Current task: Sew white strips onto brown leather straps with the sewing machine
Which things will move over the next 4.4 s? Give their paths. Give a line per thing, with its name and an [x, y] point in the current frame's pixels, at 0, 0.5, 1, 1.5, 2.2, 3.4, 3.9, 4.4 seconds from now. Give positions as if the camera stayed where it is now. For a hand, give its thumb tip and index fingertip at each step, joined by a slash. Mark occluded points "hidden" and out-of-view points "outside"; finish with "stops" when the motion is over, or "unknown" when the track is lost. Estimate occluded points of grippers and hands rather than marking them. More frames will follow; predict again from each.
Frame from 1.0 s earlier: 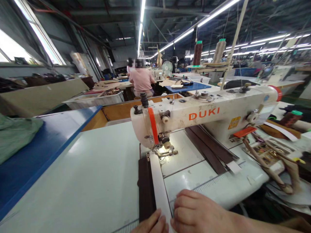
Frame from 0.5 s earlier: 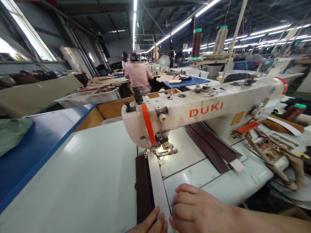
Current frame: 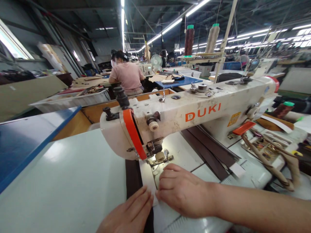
brown strap with white strip attached: [140, 183] [145, 172] [127, 185] outside outside outside stops
left hand: [138, 212]/[152, 202] [137, 178]/[148, 172] [129, 205]/[141, 190] outside/[137, 214] outside/[110, 213] unknown
right hand: [160, 199]/[165, 201] [153, 180]/[155, 177] [157, 181]/[158, 183] [159, 185]/[160, 186] outside [215, 163]/[207, 163] unknown

